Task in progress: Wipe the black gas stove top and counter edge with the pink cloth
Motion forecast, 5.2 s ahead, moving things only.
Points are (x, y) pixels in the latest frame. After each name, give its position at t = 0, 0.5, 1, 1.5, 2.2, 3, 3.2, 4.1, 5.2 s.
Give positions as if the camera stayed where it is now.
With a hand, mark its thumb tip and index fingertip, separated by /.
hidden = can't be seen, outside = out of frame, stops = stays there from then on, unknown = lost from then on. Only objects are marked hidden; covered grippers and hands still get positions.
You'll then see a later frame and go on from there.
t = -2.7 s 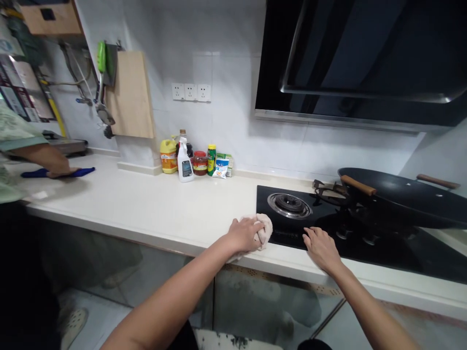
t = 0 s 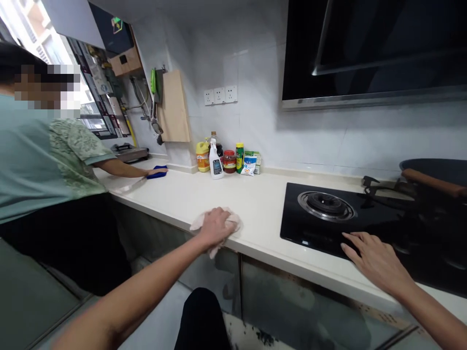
pink cloth: (219, 229) (277, 254) (222, 233) (211, 206) (248, 234) (257, 188) (266, 182) (266, 231) (291, 184)
left hand: (233, 224)/(231, 218) (298, 262)/(299, 240) (231, 245)/(233, 218) (227, 200)/(219, 196) (258, 235)/(264, 225) (268, 191)/(264, 187) (279, 183)/(275, 181) (278, 235)/(276, 231) (301, 183)/(297, 180)
right hand: (344, 248)/(342, 236) (344, 246)/(341, 236) (344, 246)/(342, 236) (339, 248)/(340, 235) (341, 249)/(343, 237) (328, 243)/(327, 230) (329, 242)/(327, 230) (332, 237)/(327, 229) (283, 241)/(281, 236)

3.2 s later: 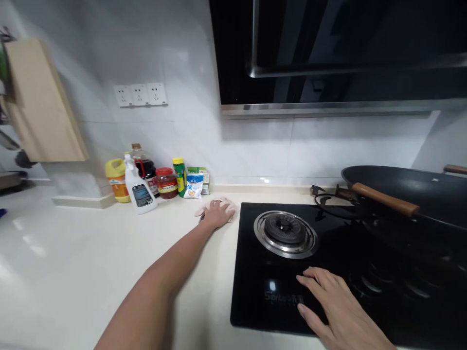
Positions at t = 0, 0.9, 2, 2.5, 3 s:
pink cloth: (218, 210) (207, 331) (248, 207) (296, 205) (335, 234)
left hand: (234, 210)/(230, 206) (228, 337)/(226, 321) (258, 204)/(254, 200) (311, 209)/(304, 203) (365, 249)/(350, 235)
right hand: (304, 307)/(297, 281) (307, 302)/(297, 283) (241, 336)/(237, 319) unknown

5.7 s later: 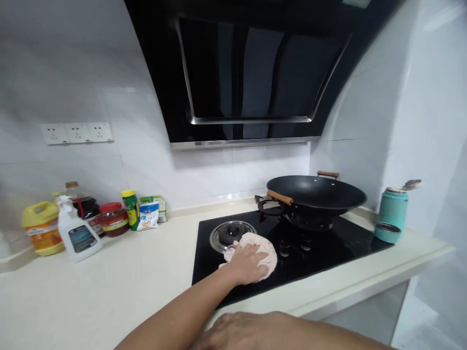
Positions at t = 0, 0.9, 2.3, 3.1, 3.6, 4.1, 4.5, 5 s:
pink cloth: (253, 256) (196, 298) (259, 248) (287, 234) (302, 226) (309, 245) (316, 263) (302, 275)
left hand: (269, 268)/(269, 256) (218, 307)/(217, 287) (208, 269)/(211, 266) (209, 275)/(213, 273) (210, 275)/(212, 272) (210, 276)/(212, 270) (211, 277)/(213, 272) (208, 279)/(211, 275)
right hand: outside (300, 279)/(295, 271) (255, 246)/(254, 239) unknown

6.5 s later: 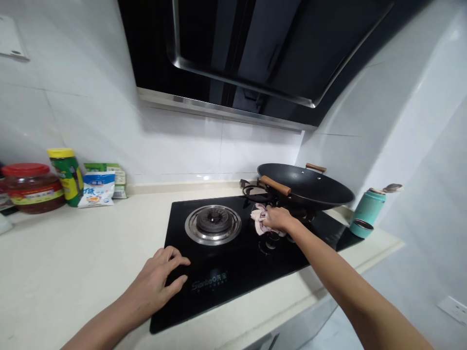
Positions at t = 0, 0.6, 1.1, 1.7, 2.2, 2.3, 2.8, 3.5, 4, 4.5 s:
pink cloth: (266, 220) (245, 224) (231, 256) (185, 328) (236, 274) (245, 278) (246, 257) outside (228, 333) (335, 264)
left hand: (184, 275)/(188, 266) (183, 277)/(188, 269) (177, 286)/(184, 274) outside outside outside outside outside outside outside
right hand: (264, 222)/(266, 212) (241, 228)/(241, 217) (221, 261)/(226, 246) (182, 328)/(186, 307) (262, 247)/(255, 231) (276, 241)/(266, 226) (218, 257)/(228, 238) outside (206, 349)/(215, 323) (327, 252)/(329, 254)

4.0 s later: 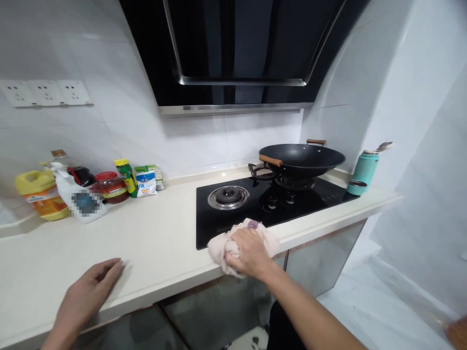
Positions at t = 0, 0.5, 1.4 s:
pink cloth: (239, 248) (324, 214) (275, 229)
right hand: (227, 254)/(232, 244) (316, 206)/(320, 209) (259, 222)/(263, 219)

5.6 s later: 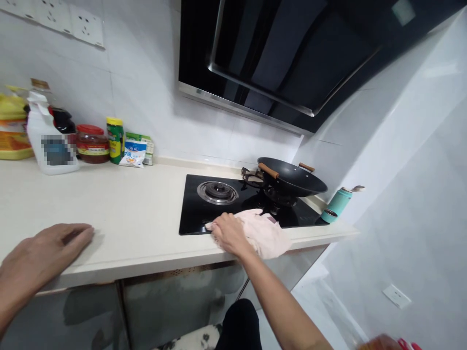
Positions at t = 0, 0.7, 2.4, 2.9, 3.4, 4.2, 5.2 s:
pink cloth: (255, 233) (211, 226) (237, 189) (202, 181) (183, 191) (241, 210) (201, 255)
right hand: (214, 227)/(215, 230) (210, 196)/(208, 203) (230, 184)/(234, 184) (197, 181)/(199, 176) (179, 199)/(177, 188) (233, 208)/(236, 201) (194, 257)/(192, 242)

